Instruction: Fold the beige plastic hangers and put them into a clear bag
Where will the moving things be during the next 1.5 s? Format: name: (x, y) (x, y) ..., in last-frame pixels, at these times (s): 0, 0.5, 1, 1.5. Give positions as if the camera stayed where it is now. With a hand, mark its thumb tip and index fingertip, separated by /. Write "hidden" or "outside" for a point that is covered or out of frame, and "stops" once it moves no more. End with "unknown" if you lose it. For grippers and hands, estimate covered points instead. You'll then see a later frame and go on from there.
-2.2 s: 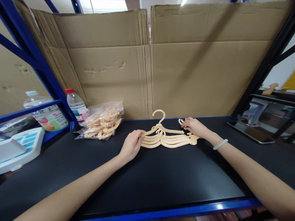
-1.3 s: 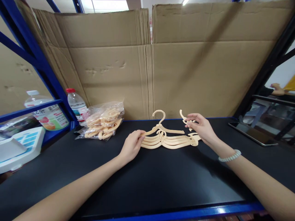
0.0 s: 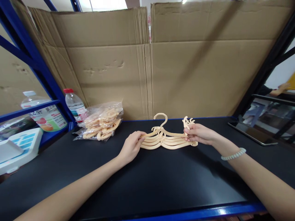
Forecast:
beige hanger end piece: (186, 125) (188, 122) (189, 119) (196, 128)
left hand: (144, 138)/(146, 136) (144, 137)/(146, 137) (145, 139)/(146, 139) (142, 140)/(139, 143)
right hand: (181, 131)/(187, 133) (181, 130)/(187, 130) (184, 123)/(184, 122) (201, 126)/(197, 126)

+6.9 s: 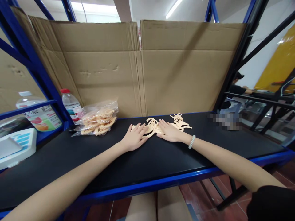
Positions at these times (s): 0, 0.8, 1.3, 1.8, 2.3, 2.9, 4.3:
left hand: (148, 137)/(149, 128) (148, 134)/(150, 127) (148, 134)/(150, 127) (148, 134)/(149, 127) (148, 133)/(149, 127) (147, 134)/(148, 128) (156, 143)/(158, 138)
right hand: (157, 135)/(158, 123) (159, 133)/(159, 123) (160, 131)/(159, 124) (161, 131)/(158, 125) (161, 131)/(158, 125) (160, 132)/(158, 126) (170, 115)/(170, 115)

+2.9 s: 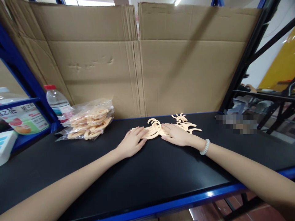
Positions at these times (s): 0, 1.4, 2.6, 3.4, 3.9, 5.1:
beige plastic hanger: (159, 133) (159, 133) (156, 129) (166, 123) (168, 123) (162, 122)
beige hanger end piece: hidden (167, 115) (131, 133) (126, 129) (126, 129) (121, 135)
left hand: (146, 138)/(148, 131) (157, 151)/(159, 145) (146, 133)/(141, 137) (135, 132)/(131, 134) (134, 133)/(130, 135) (132, 136)/(129, 137)
right hand: (162, 136)/(160, 129) (174, 116)/(173, 116) (161, 132)/(162, 129) (167, 127)/(167, 128) (167, 128)/(165, 129) (165, 128)/(163, 126)

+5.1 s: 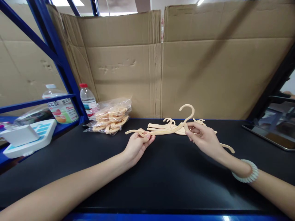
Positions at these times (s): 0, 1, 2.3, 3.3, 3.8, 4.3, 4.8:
beige plastic hanger: (183, 124) (175, 144) stops
beige hanger end piece: (139, 132) (137, 146) stops
beige hanger end piece: hidden hidden (200, 121) (200, 121) (203, 120) (169, 133) (154, 135)
left hand: (150, 135)/(148, 135) (175, 177)/(178, 153) (176, 180)/(188, 173) (175, 179)/(186, 172) (175, 181)/(186, 173) (173, 149)/(170, 147) (164, 137)/(161, 141)
right hand: (186, 131)/(183, 128) (183, 139)/(180, 140) (206, 124)/(201, 125) (203, 124)/(197, 124) (207, 116)/(202, 117) (182, 130)/(183, 129) (183, 132)/(179, 129)

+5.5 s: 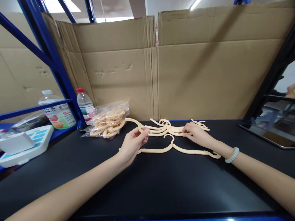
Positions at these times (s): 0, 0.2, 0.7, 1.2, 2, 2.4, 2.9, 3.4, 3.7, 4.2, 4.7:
beige plastic hanger: (168, 130) (168, 124) (177, 123) (178, 123) (177, 123) (175, 124) (173, 124) (172, 117) (174, 116) (171, 145) (174, 142)
beige hanger end piece: (132, 149) (132, 149) (132, 149) (132, 149) (132, 149) (132, 149) (132, 149) (132, 149) (132, 149) (125, 159) (132, 154)
beige hanger end piece: (139, 126) (137, 124) (136, 122) (139, 122) (139, 126) (137, 126) (135, 125) (130, 126) (135, 124) (134, 149) (135, 147)
left hand: (151, 130)/(149, 133) (149, 130)/(146, 130) (146, 128)/(142, 130) (147, 129)/(145, 131) (146, 134)/(144, 134) (145, 136)/(143, 134) (143, 134)/(141, 133) (138, 129)/(140, 127) (160, 150)/(165, 148) (169, 178)/(174, 173) (169, 176)/(174, 163)
right hand: (184, 134)/(184, 135) (185, 132)/(186, 133) (189, 127)/(186, 128) (190, 126)/(186, 127) (190, 127)/(186, 127) (188, 128)/(184, 129) (188, 131)/(184, 131) (186, 128)/(183, 129) (187, 129)/(185, 129) (191, 154)/(190, 155) (197, 153)/(198, 154)

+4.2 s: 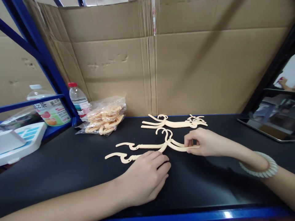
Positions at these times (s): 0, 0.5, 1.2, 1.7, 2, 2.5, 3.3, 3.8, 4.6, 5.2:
beige plastic hanger: (166, 143) (171, 140) (171, 137) stops
beige plastic hanger: (169, 141) (172, 137) (171, 134) stops
beige hanger end piece: (121, 157) (129, 151) (131, 148) (127, 145) (126, 145) (130, 145) stops
beige hanger end piece: (130, 145) (132, 144) (133, 142) (133, 137) stops
beige hanger end piece: hidden hidden hidden hidden hidden (200, 116) (200, 119) (201, 112) (153, 139) (149, 136)
left hand: (167, 174)/(173, 169) (167, 173)/(172, 159) (162, 160)/(167, 145) (149, 144)/(156, 138) (148, 144)/(155, 140) (160, 156)/(168, 152) (160, 158)/(169, 159) (161, 158)/(170, 159) (165, 142)/(163, 146) (159, 141)/(159, 142)
right hand: (189, 150)/(189, 151) (195, 148)/(197, 149) (190, 144)/(189, 142) (190, 143)/(189, 142) (190, 142)/(188, 141) (203, 115)/(198, 115) (204, 120)/(202, 122) (206, 114)/(203, 116) (167, 140)/(167, 143) (184, 127)/(182, 128)

